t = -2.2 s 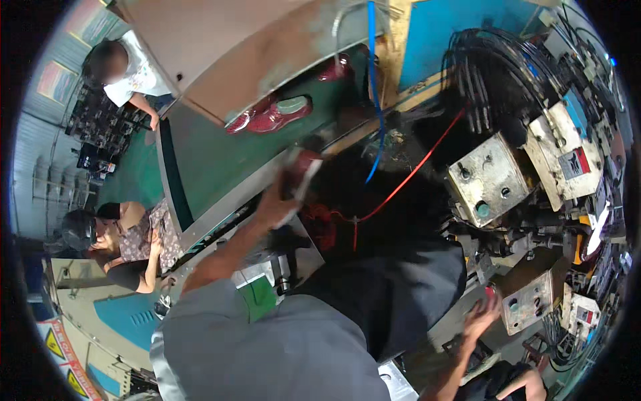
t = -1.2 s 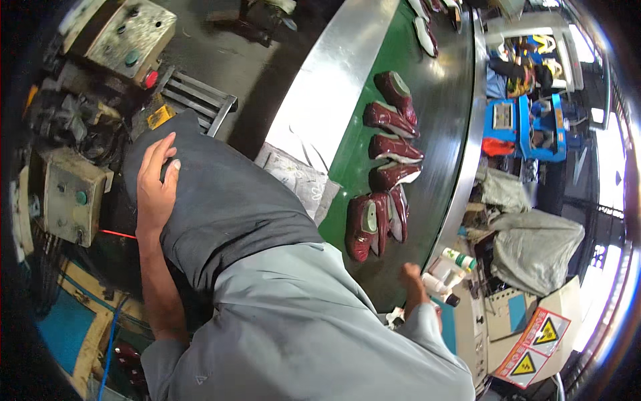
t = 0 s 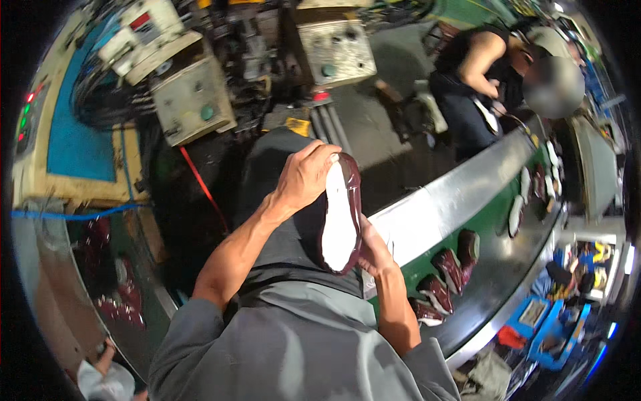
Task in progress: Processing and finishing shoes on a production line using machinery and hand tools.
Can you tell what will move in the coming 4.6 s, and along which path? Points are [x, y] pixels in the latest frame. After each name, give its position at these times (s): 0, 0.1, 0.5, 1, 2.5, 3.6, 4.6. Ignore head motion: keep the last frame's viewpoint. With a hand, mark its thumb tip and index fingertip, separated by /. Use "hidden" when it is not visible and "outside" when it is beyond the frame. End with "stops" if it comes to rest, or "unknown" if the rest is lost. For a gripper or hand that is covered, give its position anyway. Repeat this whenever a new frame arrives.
burgundy patent shoe: [340, 213] [323, 214] [307, 203] [321, 221] [331, 234] stops
left hand: [332, 159]/[337, 149] [309, 170]/[317, 158] [313, 246]/[305, 166] [291, 180]/[321, 168] [329, 199]/[332, 173] [329, 178]/[347, 175] [340, 189]/[348, 172]
right hand: [353, 223]/[342, 211] [313, 236]/[328, 208] [311, 211]/[336, 167] [343, 178]/[326, 165] [334, 184]/[324, 180] [339, 180]/[324, 180] [341, 190]/[334, 179]

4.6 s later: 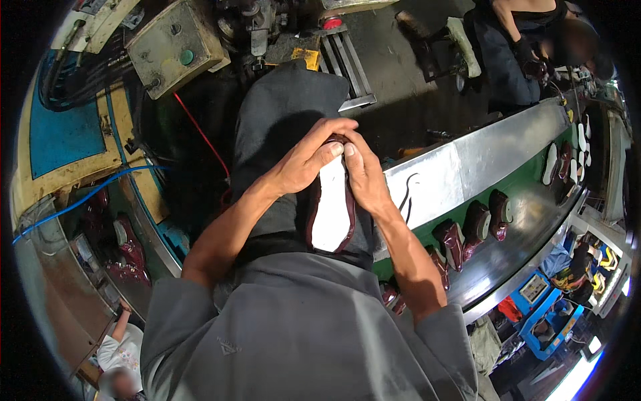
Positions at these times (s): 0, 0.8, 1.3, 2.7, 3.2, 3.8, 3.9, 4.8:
burgundy patent shoe: [332, 197] [334, 196] [325, 199] outside outside outside hidden hidden
burgundy patent shoe: hidden hidden hidden [148, 63] [167, 94] [191, 58] [199, 48] [202, 125]
left hand: [339, 148]/[353, 125] [332, 161]/[333, 126] [329, 140]/[344, 127] [119, 66]/[174, 33] [132, 96]/[183, 59] [164, 61]/[197, 37] [181, 51]/[193, 33] [180, 124]/[191, 92]
right hand: [343, 149]/[336, 131] [339, 153]/[340, 126] [329, 154]/[330, 129] outside outside outside outside [175, 55]/[188, 51]

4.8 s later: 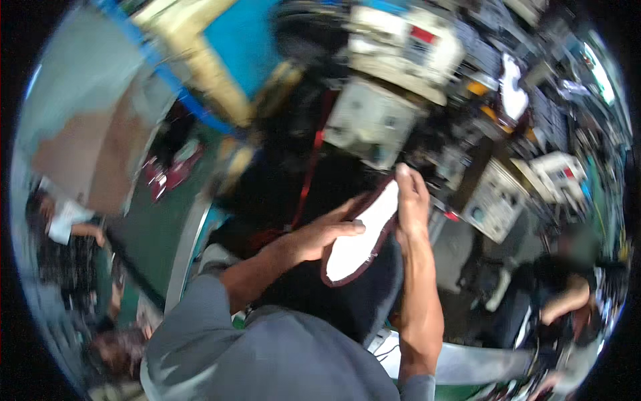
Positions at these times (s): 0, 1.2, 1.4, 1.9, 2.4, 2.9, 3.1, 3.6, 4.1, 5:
burgundy patent shoe: hidden [298, 398] [298, 398] [298, 398] [298, 398] [297, 385] [322, 400] [394, 357] [381, 334] [387, 346]
burgundy patent shoe: hidden [295, 400] [295, 400] [282, 400] outside outside outside hidden hidden hidden
left hand: [365, 228]/[375, 199] [406, 253]/[422, 248] [403, 276]/[419, 277] [386, 297]/[398, 302] [381, 304]/[394, 309] [376, 303]/[390, 305] [379, 320]/[393, 323] [418, 309]/[428, 299] [393, 287]/[404, 279] [401, 299]/[407, 304]
right hand: [396, 171]/[396, 166] outside [243, 398]/[241, 395] [259, 379]/[260, 375] outside/[304, 399] [266, 367]/[294, 375] [297, 377]/[316, 384] [377, 327]/[392, 314] [382, 301]/[411, 289] [412, 311]/[401, 287]

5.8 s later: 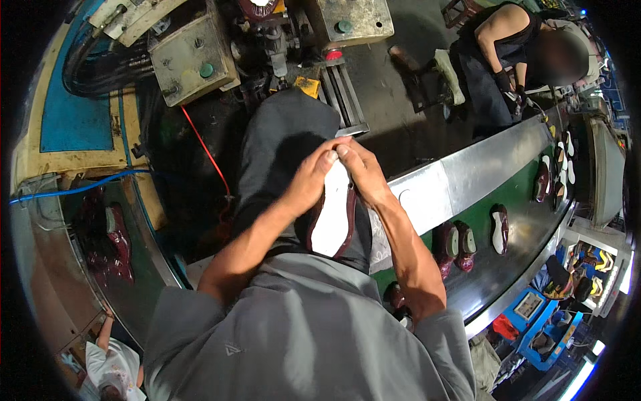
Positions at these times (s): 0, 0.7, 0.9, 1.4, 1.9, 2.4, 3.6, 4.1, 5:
burgundy patent shoe: [259, 7] [259, 7] [259, 7] [259, 7] [259, 7] [259, 7] outside [214, 57] [275, 95]
burgundy patent shoe: [332, 205] [341, 197] [343, 192] [347, 184] [346, 190] [344, 183] outside outside hidden
left hand: [331, 152]/[347, 141] [341, 156]/[353, 151] [342, 158]/[352, 147] [340, 151]/[351, 135] [337, 149]/[343, 133] [335, 160]/[334, 134] [203, 30]/[164, 1] [178, 69]/[200, 46] [264, 111]/[241, 82]
right hand: [339, 150]/[329, 149] [349, 146]/[327, 146] [347, 149]/[330, 146] [353, 147]/[335, 147] [342, 168]/[339, 144] [341, 171]/[350, 143] [266, 5]/outside [253, 21]/outside outside

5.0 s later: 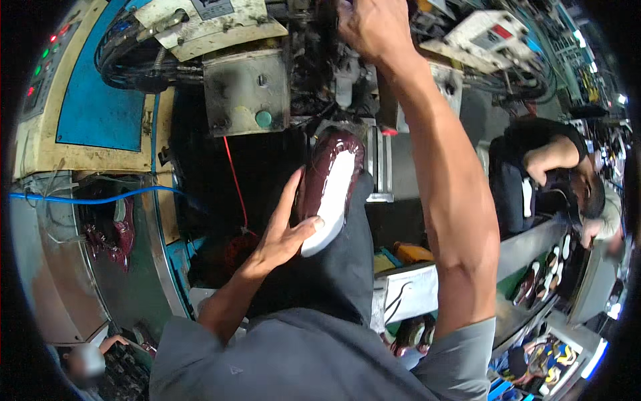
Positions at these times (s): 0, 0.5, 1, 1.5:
burgundy patent shoe: [329, 190] [331, 249] [320, 252] [323, 253]
metal lasting pliers: [397, 300] [406, 291] [416, 269] [356, 243]
left hand: [320, 222]/[301, 171] [332, 260]/[314, 227] [339, 238]/[334, 203] [339, 244]/[332, 204]
right hand: [343, 26]/outside [397, 289]/[418, 291] [407, 271]/[405, 259] [356, 253]/[364, 256]

